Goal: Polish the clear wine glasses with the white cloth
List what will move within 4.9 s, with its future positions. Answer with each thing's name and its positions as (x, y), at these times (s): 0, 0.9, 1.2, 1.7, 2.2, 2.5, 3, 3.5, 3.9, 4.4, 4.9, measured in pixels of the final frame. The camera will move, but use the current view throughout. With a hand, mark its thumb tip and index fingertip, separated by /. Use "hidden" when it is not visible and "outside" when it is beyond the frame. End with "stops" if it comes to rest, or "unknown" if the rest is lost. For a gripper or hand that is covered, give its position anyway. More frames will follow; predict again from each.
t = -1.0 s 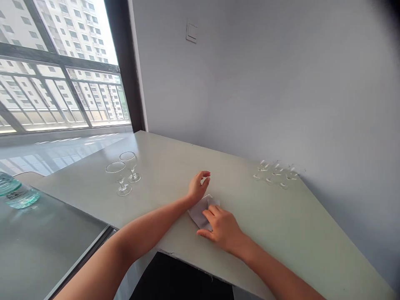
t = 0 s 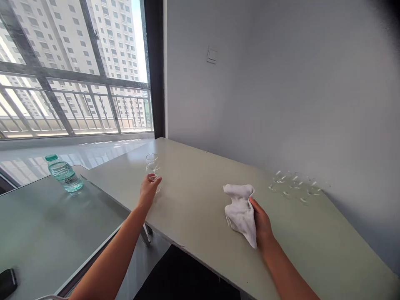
white cloth: (241, 213) (231, 217) (235, 209) (239, 217) (240, 215) (237, 207) (244, 201) (240, 191) (247, 204) (241, 198) (229, 217)
clear wine glass: (173, 181) (228, 196) (232, 194) (232, 203) (234, 202) (234, 196) (232, 196) (230, 199) (242, 204) (243, 194) (232, 193)
right hand: (250, 200)/(246, 206) (232, 205)/(228, 202) (241, 200)/(236, 202) (243, 209)/(239, 216) (244, 208)/(240, 211) (246, 199)/(240, 204) (246, 207)/(240, 200) (235, 205)/(228, 196) (257, 193)/(245, 194) (241, 198)/(234, 196) (238, 200)/(230, 207)

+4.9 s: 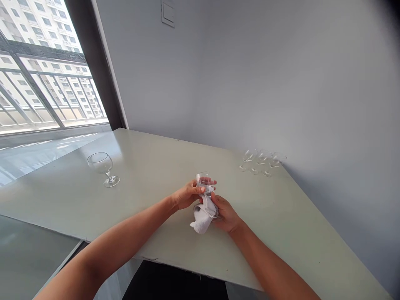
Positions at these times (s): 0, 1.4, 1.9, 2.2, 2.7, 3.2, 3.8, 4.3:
white cloth: (204, 213) hidden (208, 199) (203, 214) (207, 230) (209, 223) stops
clear wine glass: (205, 187) (190, 175) (193, 177) (199, 185) (198, 182) (233, 160) stops
left hand: (206, 189)/(212, 182) (199, 177)/(197, 181) (203, 178)/(198, 177) (205, 188)/(200, 181) (204, 187)/(199, 177) (206, 200)/(208, 193) (206, 200)/(208, 190) (205, 191)/(204, 178)

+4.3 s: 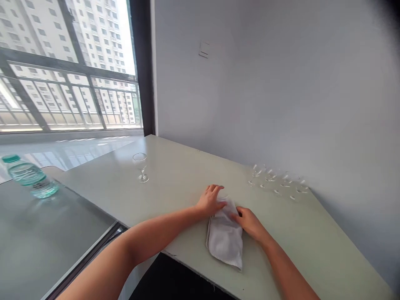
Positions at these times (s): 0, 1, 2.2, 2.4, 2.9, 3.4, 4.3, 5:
white cloth: (226, 235) (242, 222) (226, 204) (227, 207) (229, 209) (231, 213) (232, 208) (243, 193)
clear wine glass: (141, 167) (174, 164) (224, 189) (225, 192) (224, 199) (226, 202) (226, 197) (220, 189)
left hand: (223, 202)/(223, 189) (180, 168)/(173, 165) (217, 190)/(226, 184) (220, 193)/(227, 187) (224, 207)/(219, 206) (223, 206)/(217, 211) (222, 201)/(223, 196) (215, 195)/(214, 193)
right hand: (230, 215)/(235, 220) (255, 203)/(254, 202) (232, 198)/(229, 197) (236, 197)/(233, 199) (230, 203)/(228, 209) (232, 214)/(231, 215) (235, 205)/(230, 205) (241, 211)/(238, 195)

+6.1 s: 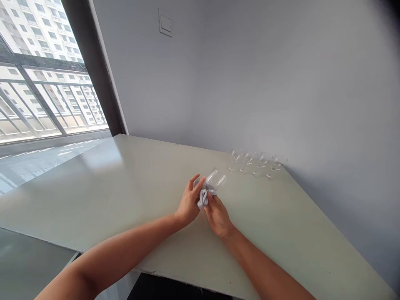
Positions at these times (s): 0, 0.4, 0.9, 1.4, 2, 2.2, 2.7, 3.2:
white cloth: (204, 197) (206, 208) (209, 202) (198, 199) (197, 207) (185, 222) (188, 229) (188, 229)
clear wine glass: (213, 182) (202, 190) (195, 182) (193, 181) (183, 170) (182, 168) (201, 182) (224, 164)
left hand: (205, 197)/(206, 179) (208, 191)/(207, 181) (198, 178)/(199, 179) (199, 178)/(201, 188) (192, 173)/(180, 163) (190, 170)/(178, 160) (210, 194)/(200, 173) (201, 192)/(200, 179)
right hand: (209, 192)/(204, 191) (210, 193)/(202, 196) (213, 190)/(209, 196) (202, 208)/(197, 201) (203, 197)/(199, 206) (200, 203)/(196, 202) (205, 192)/(203, 192) (220, 169)/(219, 172)

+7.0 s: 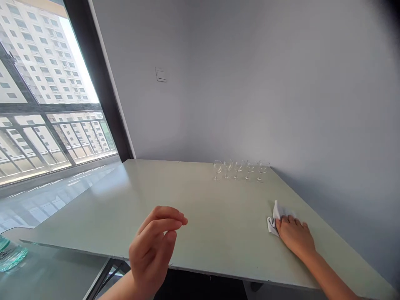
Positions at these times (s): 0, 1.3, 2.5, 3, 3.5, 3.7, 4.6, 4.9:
white cloth: (277, 219) (197, 202) (198, 198) stops
clear wine glass: (227, 170) (227, 170) (227, 170) (223, 168) (170, 172) (155, 174) (140, 170) (140, 170)
clear wine glass: (217, 170) (181, 170) (145, 167) stops
left hand: (170, 233)/(178, 228) (183, 174)/(184, 175) (215, 178)/(215, 174) (225, 176)/(225, 175) (173, 177)/(173, 176) (160, 178)/(161, 178) (158, 191)/(155, 187) (161, 191)/(160, 187)
right hand: (277, 220)/(282, 221) (201, 211)/(198, 201) (201, 206)/(197, 199) (203, 205)/(198, 202) (201, 208)/(197, 200) (201, 208)/(197, 200) (235, 175)/(239, 171) (229, 171)/(230, 171)

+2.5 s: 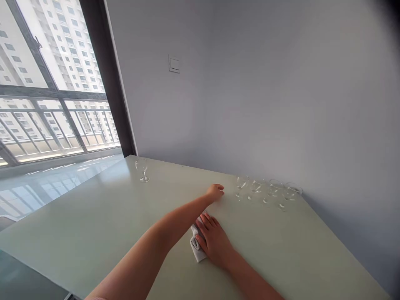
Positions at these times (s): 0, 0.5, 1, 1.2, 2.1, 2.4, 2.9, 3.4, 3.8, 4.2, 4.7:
clear wine glass: (254, 190) (254, 190) (254, 190) (254, 190) (256, 189) (249, 186) (183, 193) (137, 189) (135, 185) (130, 185) (127, 187)
clear wine glass: (241, 187) (235, 184) (167, 181) (149, 181) (128, 177) stops
left hand: (222, 194)/(223, 189) (235, 194)/(235, 191) (172, 185)/(172, 184) (157, 184)/(157, 183) (151, 201)/(148, 195) (154, 202)/(154, 197) (190, 199)/(193, 201) (142, 192)/(143, 195) (141, 188)/(141, 189) (136, 189)/(135, 190) (117, 195)/(116, 189)
right hand: (199, 235)/(196, 222) (201, 234)/(196, 227) (199, 236)/(196, 222) (199, 237)/(196, 222) (248, 195)/(254, 190) (241, 188)/(242, 187) (185, 205)/(183, 193) (233, 211)/(231, 206) (246, 213)/(245, 209) (260, 207)/(262, 203) (256, 196)/(260, 195)

